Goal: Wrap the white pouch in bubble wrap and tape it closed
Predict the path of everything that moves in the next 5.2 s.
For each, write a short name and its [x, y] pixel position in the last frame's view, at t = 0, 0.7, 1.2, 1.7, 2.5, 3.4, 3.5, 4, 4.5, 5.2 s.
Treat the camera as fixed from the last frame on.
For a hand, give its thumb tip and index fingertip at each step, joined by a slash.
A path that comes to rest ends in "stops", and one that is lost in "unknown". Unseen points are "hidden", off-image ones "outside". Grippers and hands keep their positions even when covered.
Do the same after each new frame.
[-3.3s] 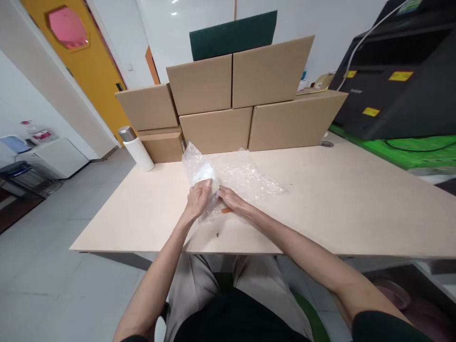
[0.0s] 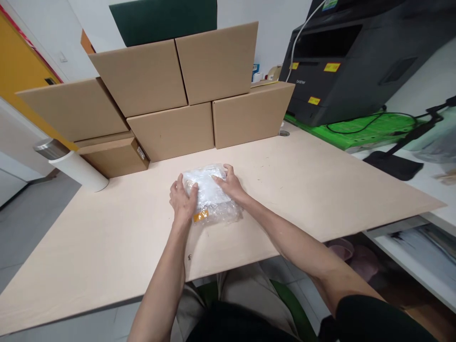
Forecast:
white pouch with yellow circles: [208, 190] [208, 183] [209, 182] [166, 196] [182, 208] [193, 204] [194, 204] [154, 212] [153, 211] [150, 210]
clear bubble wrap sheet with orange tape: [212, 195] [212, 191] [213, 188] [195, 192] [204, 198] [203, 200] [203, 200] [203, 200] [206, 198] [200, 198]
left hand: [199, 185]/[184, 175] [210, 191]/[190, 178] [214, 196]/[215, 181] [143, 201]/[146, 193] [128, 243]/[108, 241] [172, 220]/[170, 224] [177, 217]/[176, 223] [131, 228]/[132, 235] stops
right hand: [213, 176]/[221, 167] [221, 165]/[221, 171] [222, 174]/[227, 174] [228, 163]/[235, 167] [240, 161]/[245, 168] [220, 192]/[218, 188] [221, 192]/[219, 188] [222, 192]/[219, 188] [245, 179]/[247, 172] [247, 176]/[248, 182]

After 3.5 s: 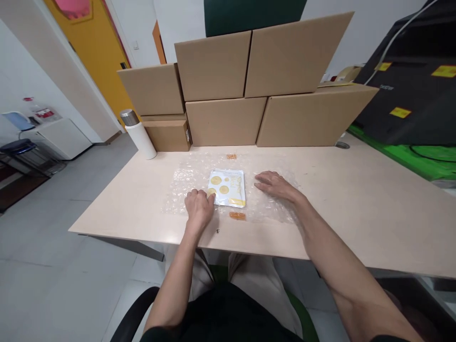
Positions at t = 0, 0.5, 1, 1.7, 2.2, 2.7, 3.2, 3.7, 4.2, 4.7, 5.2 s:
white pouch with yellow circles: [227, 188] [190, 185] [189, 184] [187, 182] [190, 184] [189, 185] [193, 174] [224, 180] [224, 182] [264, 167] [261, 172]
clear bubble wrap sheet with orange tape: [234, 187] [234, 187] [238, 186] [234, 184] [235, 184] [239, 186] [237, 182] [248, 179] [247, 180] [265, 168] [264, 170]
left hand: [212, 193]/[208, 198] [172, 192]/[171, 197] stops
right hand: [256, 184]/[254, 180] [257, 185]/[253, 181] [284, 178]/[288, 172] [291, 174]/[291, 180] [283, 172]/[280, 168] [193, 204]/[191, 189] [196, 195]/[196, 192] [247, 190]/[248, 197] [228, 170]/[228, 179] [281, 170]/[283, 173] [267, 167]/[275, 169]

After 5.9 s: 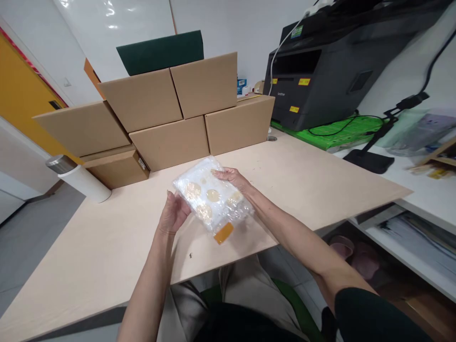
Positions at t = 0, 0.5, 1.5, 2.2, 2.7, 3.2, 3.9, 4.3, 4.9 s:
white pouch with yellow circles: [209, 195] [201, 189] [203, 190] [203, 187] [204, 187] [205, 187] [205, 186] [204, 186] [201, 184]
clear bubble wrap sheet with orange tape: [214, 199] [206, 196] [207, 196] [207, 192] stops
left hand: [174, 188]/[193, 184] [196, 187]/[181, 181] [205, 213]/[186, 186] [205, 209]/[185, 181] [203, 211]/[188, 182] [201, 209]/[188, 182] [201, 207]/[187, 188] [193, 193]/[181, 182] [187, 190]/[189, 186]
right hand: [212, 175]/[212, 173] [207, 176]/[214, 180] [217, 202]/[211, 173] [206, 188]/[205, 172] [208, 182]/[208, 172] [225, 202]/[213, 176] [223, 201]/[215, 173] [223, 173]/[223, 171] [219, 176]/[223, 176]

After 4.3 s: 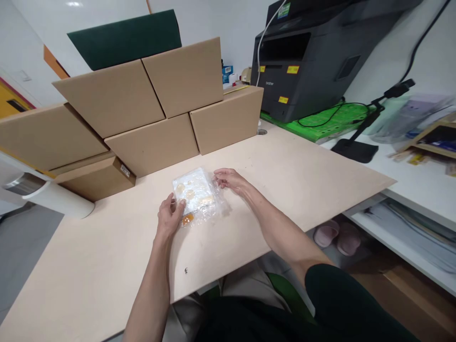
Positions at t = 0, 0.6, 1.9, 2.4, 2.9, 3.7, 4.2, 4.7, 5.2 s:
white pouch with yellow circles: [195, 192] [192, 191] [175, 200] [180, 202] [182, 204] [152, 226] [153, 225] [175, 231] [175, 232]
clear bubble wrap sheet with orange tape: [199, 197] [200, 196] [193, 186] [195, 190] [194, 194] [193, 196] [193, 196] [221, 211] [216, 209]
left hand: [183, 202]/[170, 190] [177, 200]/[179, 194] unknown
right hand: [214, 176]/[214, 173] [210, 181]/[214, 180] [223, 170]/[226, 170] [235, 170]/[236, 171] [240, 180]/[239, 180] unknown

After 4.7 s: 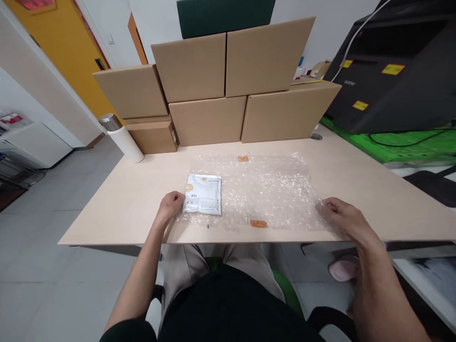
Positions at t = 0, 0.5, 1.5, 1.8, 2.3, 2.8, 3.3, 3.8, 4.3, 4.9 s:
white pouch with yellow circles: [203, 194] [204, 194] [239, 192] [237, 194] [230, 189] [232, 189] [238, 186] [247, 189] [253, 206] [233, 182]
clear bubble wrap sheet with orange tape: [249, 191] [245, 188] [267, 189] [261, 189] [259, 187] [255, 186] [249, 185] [247, 186] [253, 206] [235, 190]
left hand: [184, 196]/[183, 201] [188, 200]/[184, 201] [259, 202]/[259, 201] [217, 200]/[205, 188] [218, 192]/[213, 189] [227, 195]/[213, 189] [236, 200]/[233, 184] [266, 208]/[265, 200] [235, 184]/[235, 170] [227, 181]/[221, 177]
right hand: [319, 205]/[320, 208] [297, 187]/[295, 178] [268, 205]/[268, 192] [244, 202]/[240, 194] [248, 196]/[243, 191] [254, 195]/[248, 185] [251, 191]/[232, 193] [267, 185]/[271, 185] [262, 192]/[260, 194] [248, 169]/[249, 178]

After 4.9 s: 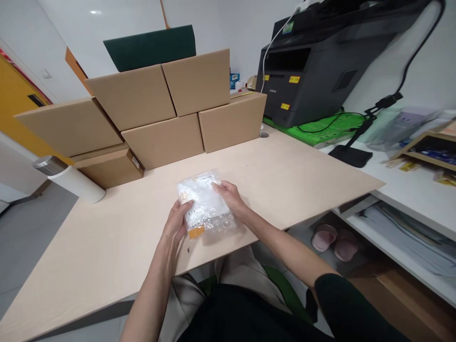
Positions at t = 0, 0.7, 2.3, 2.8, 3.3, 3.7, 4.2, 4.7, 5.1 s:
white pouch with yellow circles: [202, 199] [203, 192] [204, 195] [204, 195] [204, 195] [204, 195] [202, 190] stops
clear bubble wrap sheet with orange tape: [207, 206] [206, 197] [208, 199] [208, 199] [208, 199] [208, 199] [206, 194] stops
left hand: [195, 200]/[191, 196] [206, 207]/[190, 190] [191, 198]/[181, 186] [177, 196]/[177, 188] [213, 215]/[207, 193] [222, 216]/[218, 194] [212, 211]/[217, 199] [204, 204]/[206, 194] [205, 197]/[200, 197]
right hand: [212, 183]/[217, 190] [207, 197]/[217, 173] unknown

